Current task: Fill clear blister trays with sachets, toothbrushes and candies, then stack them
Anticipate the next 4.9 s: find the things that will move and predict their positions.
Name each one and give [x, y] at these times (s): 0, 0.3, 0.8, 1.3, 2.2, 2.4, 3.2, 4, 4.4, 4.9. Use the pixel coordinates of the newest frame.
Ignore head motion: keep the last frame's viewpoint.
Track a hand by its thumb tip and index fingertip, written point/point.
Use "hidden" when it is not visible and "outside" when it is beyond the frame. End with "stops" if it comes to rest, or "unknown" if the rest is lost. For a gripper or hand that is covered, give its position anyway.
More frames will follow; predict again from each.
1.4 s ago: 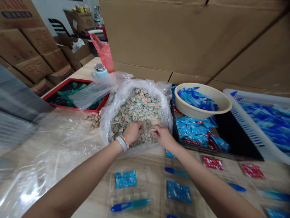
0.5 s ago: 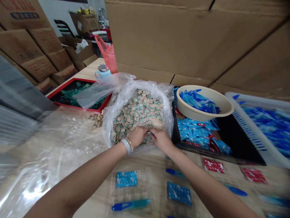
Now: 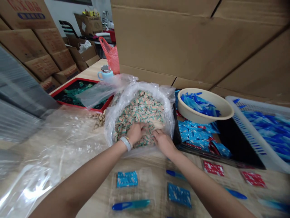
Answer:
small stack of green-and-tan candies: hidden hidden hidden hidden hidden hidden [148, 128] [146, 130] [147, 177] hidden
small stack of green-and-tan candies: hidden hidden hidden hidden hidden hidden [154, 131] [153, 134] [177, 160] [220, 209]
left hand: [145, 129]/[148, 127] [147, 123]/[148, 122] [145, 126]/[148, 126] [141, 132]/[142, 130] [141, 134]/[144, 133] [144, 135]/[145, 135] [148, 133]/[147, 132] [147, 134]/[147, 133] [149, 183]/[150, 177] [150, 185]/[152, 181]
right hand: [155, 138]/[152, 136] [155, 133]/[152, 131] [154, 135]/[152, 135] [150, 134]/[148, 133] [154, 133]/[150, 131] [151, 135]/[148, 134] [153, 135]/[152, 134] [153, 136]/[151, 135] [176, 164]/[175, 161] [217, 207]/[213, 204]

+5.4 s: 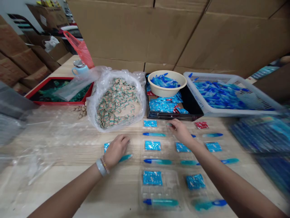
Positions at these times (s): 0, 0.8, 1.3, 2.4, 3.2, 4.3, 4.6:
small stack of green-and-tan candies: [169, 124] [164, 122] stops
left hand: [127, 143]/[131, 141] [128, 144]/[132, 144] [134, 141]/[137, 140] [130, 139]/[132, 140] [132, 138]/[134, 134] [113, 121]/[112, 121] [115, 122]/[114, 119]
right hand: [169, 127]/[166, 125] [165, 123]/[162, 122] [164, 124]/[161, 123] [134, 136]/[133, 139] [144, 132]/[143, 133] [128, 116]/[126, 118] [122, 123]/[122, 121]

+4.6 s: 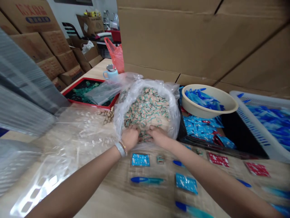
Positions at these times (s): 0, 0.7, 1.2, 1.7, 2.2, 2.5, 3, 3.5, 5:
left hand: [141, 138]/[140, 133] [140, 130]/[141, 129] [142, 131]/[142, 130] [142, 133]/[145, 131] [143, 135]/[145, 135] [143, 135]/[146, 133] [144, 138]/[147, 135] [143, 134]/[147, 131] [143, 132]/[146, 130]
right hand: [149, 139]/[148, 137] [153, 131]/[149, 132] [151, 128]/[149, 129] [152, 133]/[149, 132] [151, 130]/[147, 128] [151, 131]/[148, 130] [152, 133]/[149, 132] [152, 134]/[149, 131] [154, 131]/[147, 130]

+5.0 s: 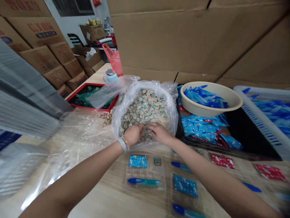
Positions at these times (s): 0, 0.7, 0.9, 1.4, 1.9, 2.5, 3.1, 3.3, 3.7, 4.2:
small stack of green-and-tan candies: hidden hidden hidden hidden hidden [136, 126] [217, 191] [217, 193] [218, 194] [221, 203]
small stack of green-and-tan candies: hidden hidden hidden hidden [151, 132] [153, 124] outside outside outside outside
left hand: [140, 133]/[144, 131] [144, 133]/[146, 134] [139, 128]/[141, 129] [141, 137]/[144, 138] unknown
right hand: [151, 132]/[145, 131] [149, 134]/[147, 134] [149, 131]/[145, 130] [148, 131]/[144, 130] [152, 133]/[149, 133] [153, 127]/[152, 126] outside outside outside outside

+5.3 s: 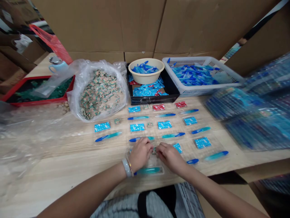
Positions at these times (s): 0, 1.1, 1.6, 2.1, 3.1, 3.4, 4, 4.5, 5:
small stack of green-and-tan candies: [154, 151] [155, 150] [140, 122] stops
left hand: [152, 149]/[153, 151] [153, 154]/[154, 152] [149, 133]/[148, 124] [149, 134]/[149, 124] [90, 112]/[93, 113] unknown
right hand: [159, 152]/[158, 155] [160, 153]/[156, 152] [153, 129]/[150, 124] [155, 127]/[149, 123] [106, 107]/[107, 109] [107, 107]/[107, 109] [107, 108]/[106, 107] [110, 108]/[108, 108] [102, 98]/[105, 98]

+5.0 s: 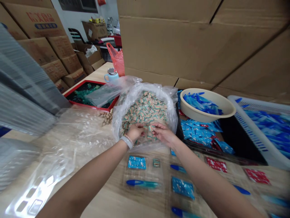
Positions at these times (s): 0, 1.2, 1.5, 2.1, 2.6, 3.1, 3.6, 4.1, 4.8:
small stack of green-and-tan candies: [151, 130] [155, 128] [156, 134] [150, 133] [151, 133] [152, 132] [154, 133] [153, 134] [149, 131]
left hand: [146, 129]/[146, 127] [147, 130]/[148, 126] [150, 140]/[149, 135] [143, 134]/[148, 130] [144, 134]/[148, 133] [145, 131]/[146, 130] [147, 132]/[147, 128] [149, 137]/[150, 135] [146, 134]/[149, 132]
right hand: [152, 129]/[152, 127] [156, 130]/[154, 127] [159, 133]/[154, 132] [151, 136]/[147, 133] [151, 135]/[147, 134] [154, 135]/[150, 133] [154, 135]/[151, 133] [157, 135]/[152, 133] [153, 135]/[147, 131]

